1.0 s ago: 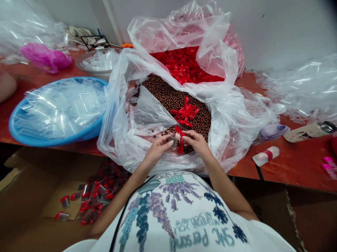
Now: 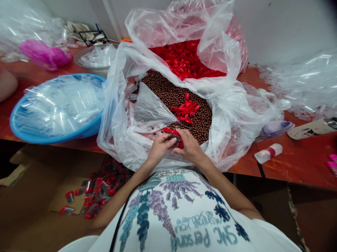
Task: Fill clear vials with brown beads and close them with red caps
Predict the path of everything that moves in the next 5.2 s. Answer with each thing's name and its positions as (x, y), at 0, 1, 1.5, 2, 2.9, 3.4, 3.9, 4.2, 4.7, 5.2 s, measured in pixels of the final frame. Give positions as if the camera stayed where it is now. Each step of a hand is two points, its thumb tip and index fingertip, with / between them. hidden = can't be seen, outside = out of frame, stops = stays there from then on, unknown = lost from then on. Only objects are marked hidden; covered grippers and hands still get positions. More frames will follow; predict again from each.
clear plastic vial: (174, 140) (172, 146) (171, 150) (158, 140) (162, 143) stops
red flip cap: (172, 132) (172, 137) (171, 142) (158, 136) (169, 145) stops
clear plastic vial: hidden hidden hidden hidden hidden hidden (146, 88) (169, 110) (167, 129) (170, 127)
red flip cap: hidden hidden hidden hidden (183, 134) (179, 136) (179, 135) (182, 133) (195, 134) (201, 132)
clear plastic vial: hidden hidden hidden hidden hidden hidden (154, 87) (164, 90) stops
left hand: (177, 141)/(177, 135) (172, 133)/(179, 128) (174, 138)/(178, 133) (163, 134)/(165, 137) (151, 109)/(153, 107) unknown
right hand: (173, 148)/(175, 129) (173, 152)/(175, 132) (171, 156)/(172, 139) (179, 152)/(176, 143) (188, 138)/(184, 132) (185, 139)/(179, 134) (185, 138)/(179, 134) (189, 137)/(184, 130) (200, 131)/(197, 126) (203, 136)/(204, 126)

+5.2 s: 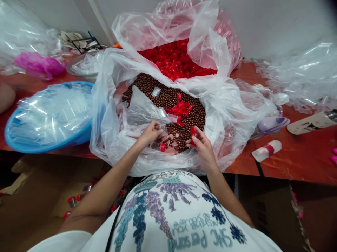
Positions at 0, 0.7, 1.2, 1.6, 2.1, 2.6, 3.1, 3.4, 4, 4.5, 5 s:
clear plastic vial: (163, 130) (177, 135) (188, 141) (174, 134) (165, 137) (168, 140) (169, 142) (169, 142) (161, 142) stops
red flip cap: (193, 133) (197, 136) (202, 136) (192, 136) (178, 128) (172, 128) (165, 133) (166, 132) (157, 133) stops
left hand: (163, 131)/(163, 124) (180, 137)/(180, 131) (185, 141)/(183, 136) (174, 140)/(174, 130) (166, 141)/(166, 133) (169, 145)/(171, 138) (171, 146)/(173, 140) (169, 144)/(171, 137) (161, 138)/(165, 137) (161, 139)/(165, 138) (160, 137)/(162, 136)
right hand: (194, 137)/(196, 127) (199, 137)/(200, 128) (203, 137)/(206, 128) (193, 137)/(193, 127) (177, 136)/(176, 130) (175, 135)/(173, 129) (171, 140)/(168, 132) (167, 148)/(168, 130) (173, 143)/(171, 136) (173, 136)/(171, 134) (163, 150)/(164, 133)

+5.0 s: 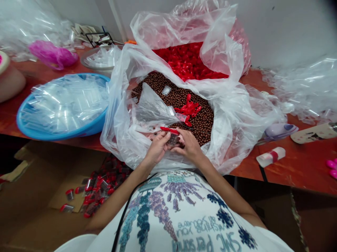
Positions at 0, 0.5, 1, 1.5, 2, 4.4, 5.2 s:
clear plastic vial: (173, 139) (172, 145) (171, 146) (171, 150) (174, 146) hidden hidden
red flip cap: (170, 130) (174, 135) (171, 138) (172, 142) (174, 138) hidden hidden
left hand: (172, 134)/(173, 133) (171, 131)/(179, 130) (171, 133)/(179, 135) (175, 136)/(179, 142) (166, 145)/(167, 139) (144, 107)/(141, 101) (186, 134)/(187, 132)
right hand: (173, 147)/(176, 130) (173, 153)/(175, 135) (174, 152)/(178, 132) (172, 156)/(173, 139) (174, 152)/(175, 133) (174, 159)/(171, 159) (176, 158)/(173, 158)

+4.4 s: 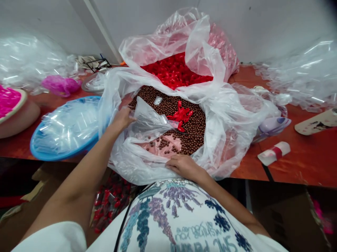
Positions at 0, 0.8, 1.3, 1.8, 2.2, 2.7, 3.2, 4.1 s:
clear plastic vial: hidden (181, 137) (190, 139) (172, 141) (158, 140) (154, 141) (154, 142) (161, 146)
red flip cap: hidden hidden hidden hidden (176, 127) (172, 131) (173, 130) (163, 139)
left hand: (137, 119)/(135, 115) (180, 140)/(182, 138) (189, 141)/(188, 138) (171, 144)/(173, 136) (158, 144)/(160, 135) (153, 143)/(155, 135) (155, 145)/(156, 138) (161, 147)/(162, 139)
right hand: (168, 167)/(166, 167) (169, 166)/(167, 166) (176, 163)/(172, 162) (185, 142)/(182, 138) (179, 132)/(175, 128) (177, 126)/(174, 125) (173, 134)/(172, 126) (171, 144)/(160, 137)

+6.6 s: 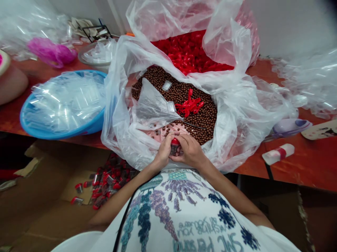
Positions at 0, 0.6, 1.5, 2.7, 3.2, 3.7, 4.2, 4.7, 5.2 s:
clear plastic vial: (175, 149) (209, 129) (208, 127) hidden hidden (207, 128) stops
red flip cap: (175, 141) (211, 122) (208, 120) hidden hidden (206, 122) stops
clear plastic vial: hidden (174, 136) (190, 143) (164, 131) (169, 133) (175, 137) (175, 138) (175, 139) (175, 141)
red flip cap: hidden hidden hidden (191, 109) (187, 119) (175, 123) (175, 126) (172, 128) (173, 130)
left hand: (173, 135)/(178, 133) (177, 137)/(178, 132) (190, 140)/(187, 138) (165, 136)/(166, 126) (165, 131)/(169, 127) (174, 136)/(175, 133) (173, 136)/(175, 132) (174, 137)/(174, 133) (168, 128)/(175, 129)
right hand: (171, 154)/(173, 137) (207, 133)/(212, 118) (213, 134)/(209, 124) (191, 113)/(191, 104) (187, 123)/(188, 112) (180, 131)/(178, 121) (184, 130)/(179, 124) (179, 135)/(175, 127) (173, 147)/(175, 129)

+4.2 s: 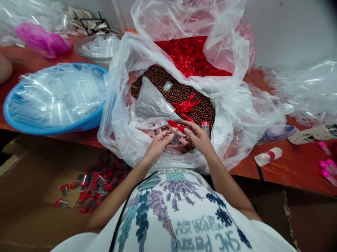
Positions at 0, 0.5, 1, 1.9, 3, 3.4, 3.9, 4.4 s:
clear plastic vial: (176, 138) (176, 140) (176, 142) (173, 143) (170, 142) (171, 141) (173, 146) (211, 121)
red flip cap: (176, 126) (173, 128) (174, 130) (174, 134) (172, 132) (174, 133) (174, 139) (214, 116)
left hand: (175, 136)/(176, 132) (175, 137)/(175, 133) (170, 128)/(176, 130) (173, 130)/(181, 130) unknown
right hand: (185, 131)/(181, 124) (180, 136)/(176, 127) (173, 148)/(176, 129) (173, 151)/(178, 126) (173, 147)/(174, 132) (172, 149)/(176, 126) (172, 153)/(173, 134) (205, 125)/(217, 112)

